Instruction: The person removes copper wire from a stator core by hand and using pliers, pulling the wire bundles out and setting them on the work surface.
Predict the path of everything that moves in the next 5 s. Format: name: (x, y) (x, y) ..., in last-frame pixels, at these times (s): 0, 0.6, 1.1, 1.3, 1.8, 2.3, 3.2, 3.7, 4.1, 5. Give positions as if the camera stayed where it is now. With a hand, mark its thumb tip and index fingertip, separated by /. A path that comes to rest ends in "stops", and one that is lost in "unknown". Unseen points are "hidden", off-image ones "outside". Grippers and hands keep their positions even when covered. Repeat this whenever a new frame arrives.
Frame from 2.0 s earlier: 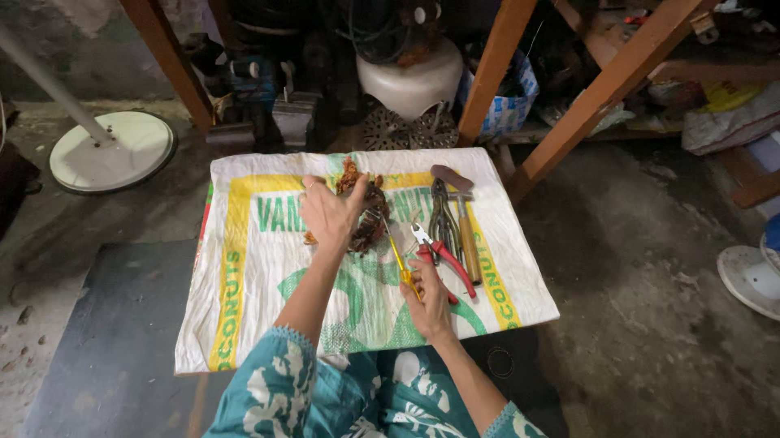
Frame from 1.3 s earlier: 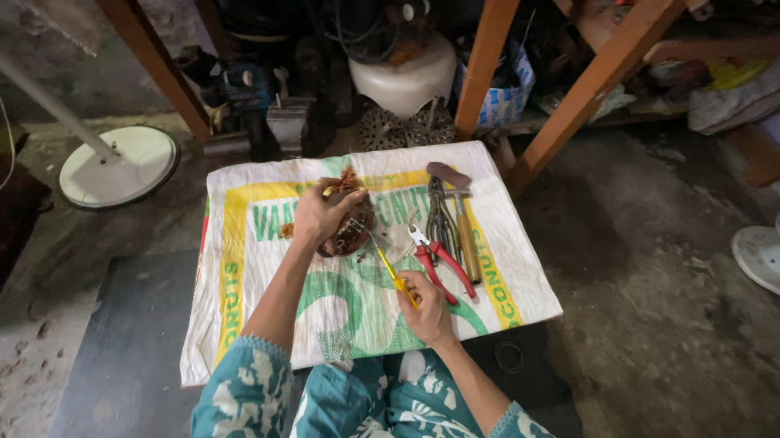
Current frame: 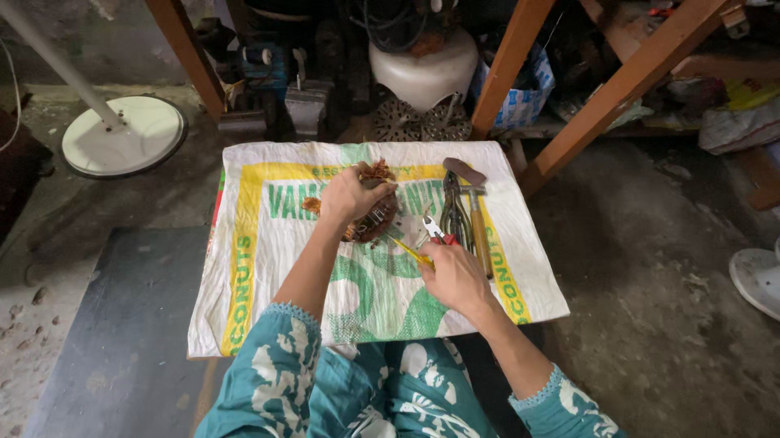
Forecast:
left hand: (394, 188)/(371, 173) (392, 189)/(365, 169) (393, 189)/(369, 172) (393, 189)/(368, 175) (388, 186)/(365, 173) (392, 186)/(359, 166) (384, 186)/(360, 174) (374, 183)/(353, 176) (376, 184)/(354, 175) (383, 187)/(357, 175)

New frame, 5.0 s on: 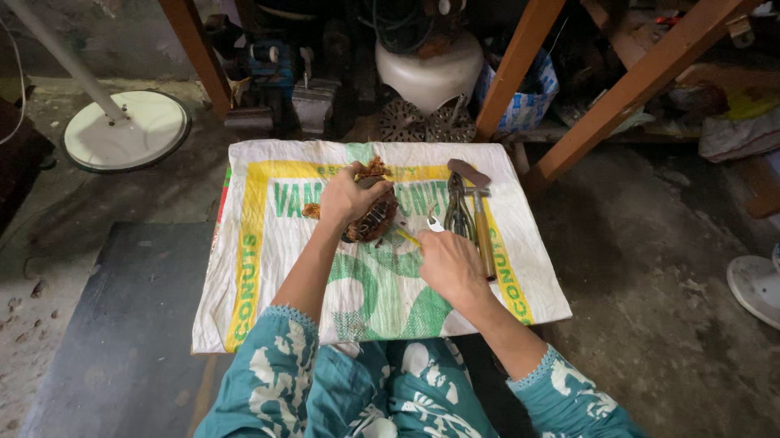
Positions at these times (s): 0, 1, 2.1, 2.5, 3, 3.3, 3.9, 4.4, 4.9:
yellow-handled screwdriver: (422, 246) (426, 247) (426, 242) (422, 245) (417, 249) (417, 251) (423, 272) (448, 282) (425, 282)
left hand: (390, 186)/(364, 174) (383, 186)/(361, 175) (385, 187)/(360, 174) (381, 185)/(359, 176) (380, 185)/(358, 177) (384, 188)/(361, 175) (402, 195)/(384, 174) (409, 197)/(399, 175) (395, 199)/(393, 188)
right hand: (429, 251)/(426, 252) (429, 250)/(430, 249) (433, 249)/(426, 241) (428, 252)/(424, 244) (422, 256)/(419, 247) (424, 265)/(422, 252) (420, 279)/(421, 268) (440, 292)/(445, 278) (410, 280)/(422, 260)

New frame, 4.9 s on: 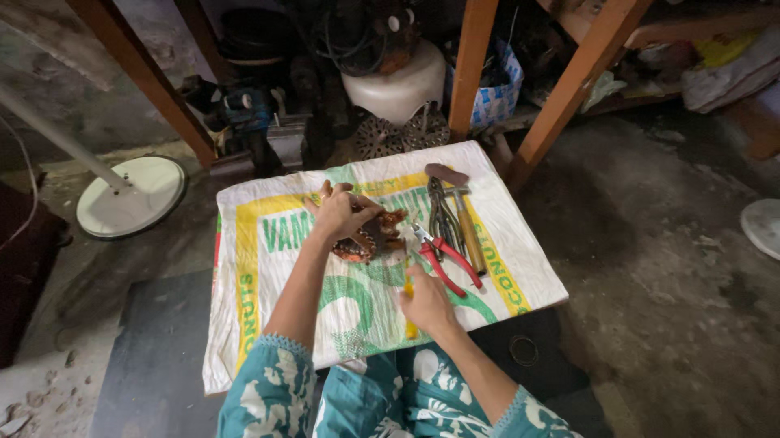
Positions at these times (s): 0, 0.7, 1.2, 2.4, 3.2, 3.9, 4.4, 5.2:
stator core with copper windings: (362, 231) (363, 239) (360, 240) (346, 246) (353, 245) (351, 243) (349, 241) (343, 236)
yellow-handled screwdriver: (408, 290) (386, 293) stops
left hand: (374, 216)/(372, 206) (381, 215)/(369, 180) (370, 215)/(360, 189) (366, 232)/(355, 208) (384, 221)/(356, 214) (381, 219)/(356, 216) (374, 221)/(352, 207) (371, 219)/(348, 207)
right hand: (402, 291)/(410, 270) (407, 270)/(413, 260) (404, 271)/(408, 263) (362, 266)/(363, 256) (364, 267)/(363, 251) (365, 267)/(365, 253) (371, 264)/(371, 259) (420, 212)/(424, 215)

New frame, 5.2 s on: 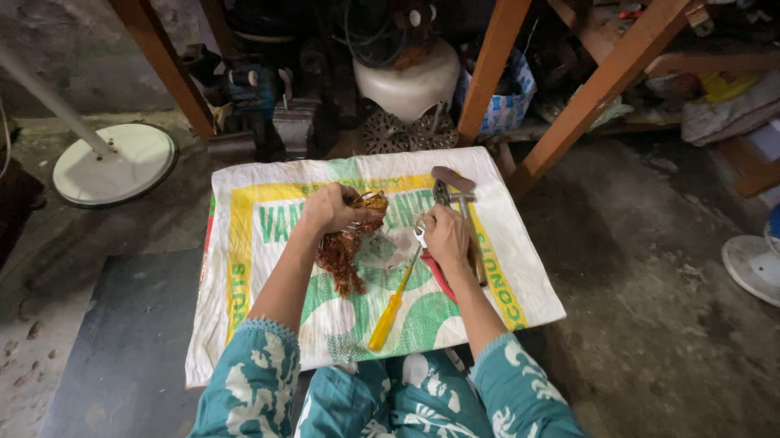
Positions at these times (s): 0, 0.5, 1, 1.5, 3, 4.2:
left hand: (377, 217)/(353, 201) (381, 215)/(353, 204) (354, 186)/(357, 163) (316, 196)/(326, 192) (341, 183)/(331, 218) (344, 186)/(335, 219)
right hand: (426, 214)/(430, 217) (392, 246)/(391, 240) (384, 253)/(383, 229) (385, 255)/(386, 234) (390, 247)/(393, 235) (388, 292)/(399, 273)

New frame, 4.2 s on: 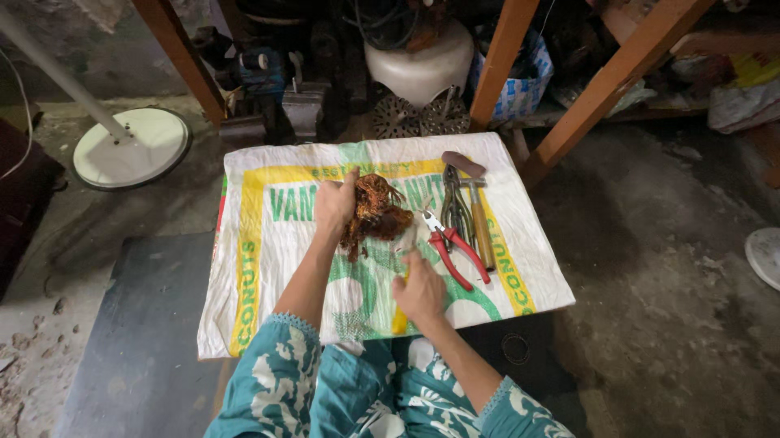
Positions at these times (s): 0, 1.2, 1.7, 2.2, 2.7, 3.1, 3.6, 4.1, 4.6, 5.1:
stator core with copper windings: (370, 208) (368, 208) (368, 208) (370, 209) (369, 208) (370, 208) (369, 209) (362, 208) (356, 208) (347, 210)
yellow-handled screwdriver: (401, 286) (419, 253) (419, 251) (421, 247) (421, 250) (421, 248) (422, 246) (429, 246) (428, 255) (420, 257)
left hand: (355, 169)/(346, 202) (350, 171)/(340, 209) (352, 172)/(343, 208) (355, 172)/(342, 206) (355, 171)/(344, 205) (355, 172)/(342, 208) (356, 172)/(345, 207) (345, 171)/(339, 203) (331, 172)/(329, 189) (317, 181)/(325, 181)
right hand: (398, 275)/(408, 256) (419, 253)/(414, 242) (423, 251)/(417, 245) (422, 247)/(412, 240) (424, 250)/(411, 241) (423, 248)/(410, 240) (424, 246)/(411, 237) (414, 243)/(405, 235) (417, 255)/(404, 242) (415, 257)/(399, 239)

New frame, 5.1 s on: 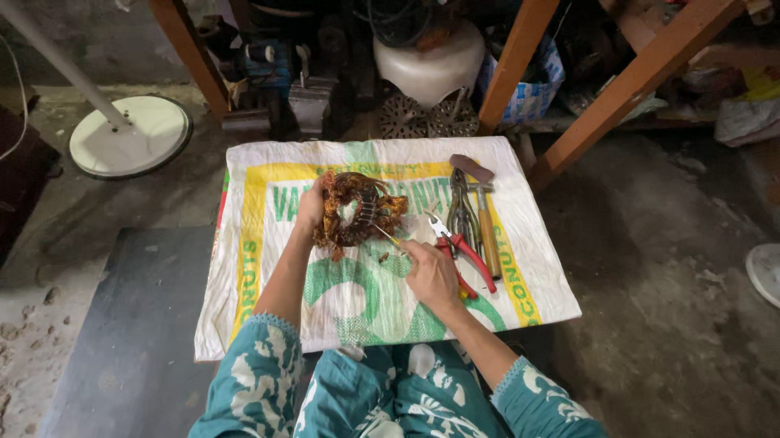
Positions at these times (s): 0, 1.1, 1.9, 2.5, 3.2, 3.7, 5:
stator core with copper windings: (350, 209) (343, 212) (356, 208) (356, 210) (357, 208) (365, 210) (367, 210)
red-handled cutting pliers: (453, 243) (453, 243) (453, 243) (453, 243) (451, 244) (447, 246) (405, 234)
left hand: (320, 179)/(328, 179) (313, 182)/(325, 175) (327, 172)/(332, 186) (329, 171)/(323, 198) (327, 170)/(323, 195) (342, 170)/(330, 194) (347, 171)/(341, 207)
right hand: (418, 260)/(403, 241) (416, 254)/(398, 245) (420, 260)/(408, 247) (431, 260)/(426, 244) (427, 254)/(436, 242) (438, 269)/(454, 241) (425, 256)/(424, 240)

